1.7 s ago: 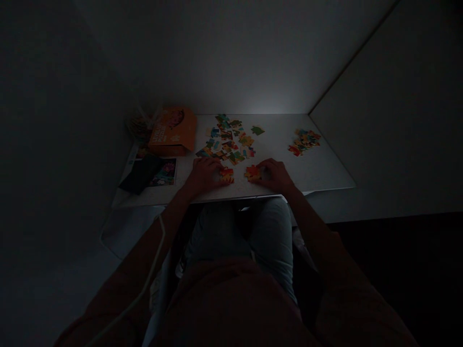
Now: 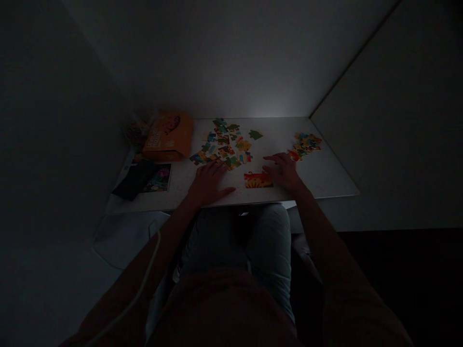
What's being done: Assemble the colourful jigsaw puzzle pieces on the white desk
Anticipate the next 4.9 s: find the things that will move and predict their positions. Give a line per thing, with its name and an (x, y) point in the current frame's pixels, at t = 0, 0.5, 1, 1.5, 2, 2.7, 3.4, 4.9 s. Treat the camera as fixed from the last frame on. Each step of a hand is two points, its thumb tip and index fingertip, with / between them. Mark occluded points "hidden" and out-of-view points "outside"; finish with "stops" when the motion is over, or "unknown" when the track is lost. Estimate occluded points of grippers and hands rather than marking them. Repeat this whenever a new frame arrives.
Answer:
green and orange jigsaw piece: (233, 162) (233, 162) (233, 162) (233, 162) (230, 173) (227, 178) (217, 182) (211, 180)
left hand: (232, 188)/(229, 168) (230, 187)/(226, 167) (229, 186)/(225, 167) (231, 185)/(225, 163) (228, 184)/(228, 171) (225, 184)/(223, 180) (206, 173)/(203, 162) (210, 183)/(214, 175)

